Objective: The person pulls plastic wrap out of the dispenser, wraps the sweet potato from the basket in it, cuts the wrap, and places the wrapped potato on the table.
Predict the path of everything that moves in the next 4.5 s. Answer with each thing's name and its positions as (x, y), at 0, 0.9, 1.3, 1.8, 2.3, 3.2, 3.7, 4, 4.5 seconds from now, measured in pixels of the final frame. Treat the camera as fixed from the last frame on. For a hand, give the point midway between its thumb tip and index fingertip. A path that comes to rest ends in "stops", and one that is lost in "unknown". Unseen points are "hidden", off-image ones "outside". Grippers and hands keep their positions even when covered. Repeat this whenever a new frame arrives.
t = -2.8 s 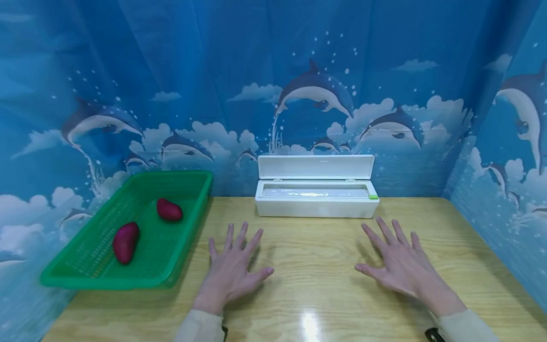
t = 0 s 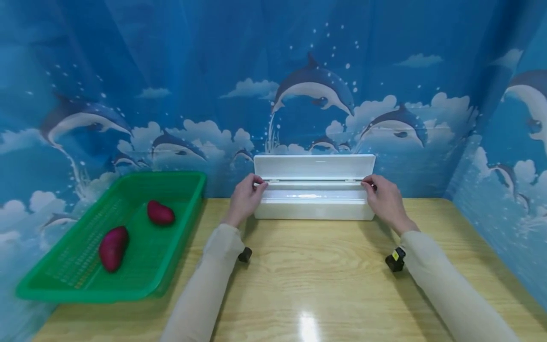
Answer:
clear plastic wrap sheet: (315, 191) (315, 184) (316, 180) (315, 176) (315, 171) (316, 167) (316, 164) (316, 162) (317, 159)
left hand: (264, 183) (263, 172) (261, 165) (259, 158) (259, 152) (257, 140) (256, 134) (255, 130) (254, 124)
right hand: (362, 183) (366, 166) (369, 160) (371, 153) (375, 146) (379, 133) (381, 127) (382, 124) (386, 117)

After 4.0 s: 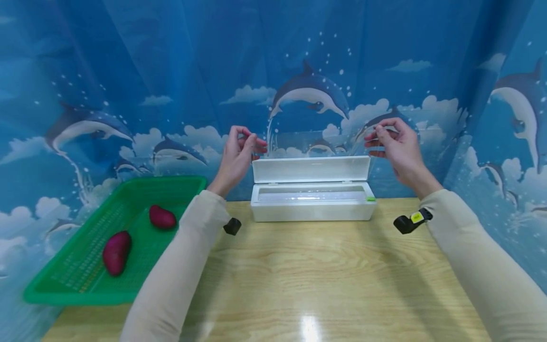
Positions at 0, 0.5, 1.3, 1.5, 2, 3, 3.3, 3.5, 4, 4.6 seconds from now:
clear plastic wrap sheet: (313, 163) (313, 160) (314, 158) (316, 162) (319, 185) (320, 222) (319, 231) (320, 236) (317, 244) (318, 245)
left hand: (254, 134) (253, 128) (250, 126) (250, 133) (250, 170) (258, 233) (262, 240) (265, 244) (273, 253) (273, 278)
right hand: (376, 126) (379, 120) (385, 116) (391, 123) (402, 166) (391, 236) (387, 252) (383, 260) (371, 255) (367, 255)

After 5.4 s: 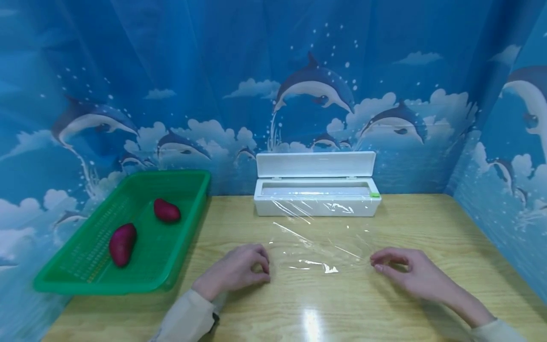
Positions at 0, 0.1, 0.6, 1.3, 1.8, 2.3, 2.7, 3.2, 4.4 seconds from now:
left hand: (269, 279) (268, 279) (271, 278) (270, 285) (266, 280) (234, 239) (193, 210) (173, 200) (170, 213)
right hand: (373, 264) (373, 262) (376, 272) (384, 287) (381, 260) (365, 261) stops

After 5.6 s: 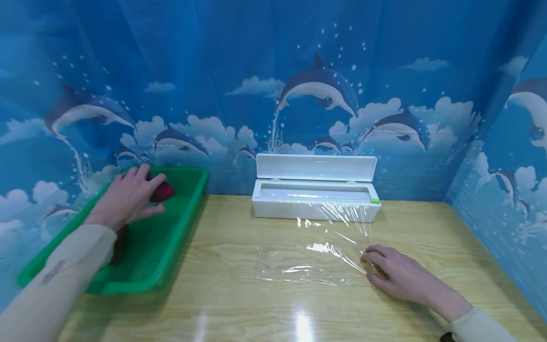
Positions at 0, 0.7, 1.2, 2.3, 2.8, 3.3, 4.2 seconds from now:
purple sweet potato: (161, 191) (174, 190) (188, 193) (245, 216) (294, 237) (323, 243) (323, 245)
left hand: (165, 196) (179, 195) (190, 196) (250, 220) (300, 240) (328, 245) (328, 246)

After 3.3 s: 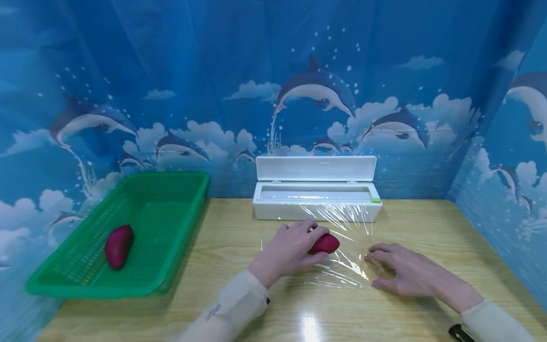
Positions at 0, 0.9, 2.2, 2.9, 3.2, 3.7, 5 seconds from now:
clear plastic wrap sheet: (329, 256) (329, 256) (313, 258) (313, 258) (313, 258) (314, 241) (312, 231)
left hand: (328, 246) (329, 247) (263, 283) (260, 279) (260, 279) (259, 262) (262, 225)
right hand: (367, 272) (368, 268) (380, 291) (376, 290) (378, 291) (380, 275) (371, 239)

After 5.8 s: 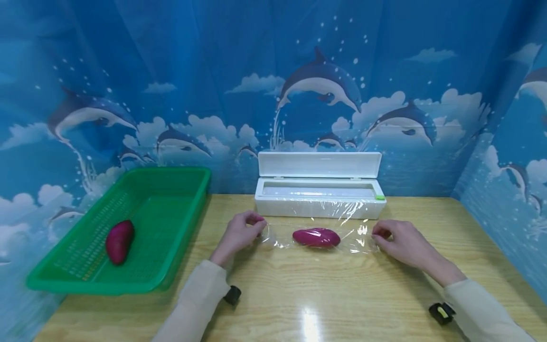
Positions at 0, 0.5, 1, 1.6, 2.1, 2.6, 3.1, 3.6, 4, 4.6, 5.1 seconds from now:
purple sweet potato: (317, 237) (317, 237) (316, 240) (317, 233) (318, 231) (319, 229) (319, 226) (318, 222) (318, 223) (319, 227) (320, 228)
clear plastic wrap sheet: (320, 230) (320, 232) (318, 229) (320, 225) (320, 223) (320, 221) (320, 220) (321, 218) (323, 219) (327, 220) (332, 219)
left hand: (263, 222) (265, 221) (261, 218) (309, 232) (310, 231) (312, 230) (311, 225) (310, 222) (310, 224) (310, 225) (328, 203)
right hand: (372, 239) (365, 238) (327, 247) (327, 239) (326, 235) (328, 231) (325, 226) (327, 220) (340, 221) (381, 201) (374, 197)

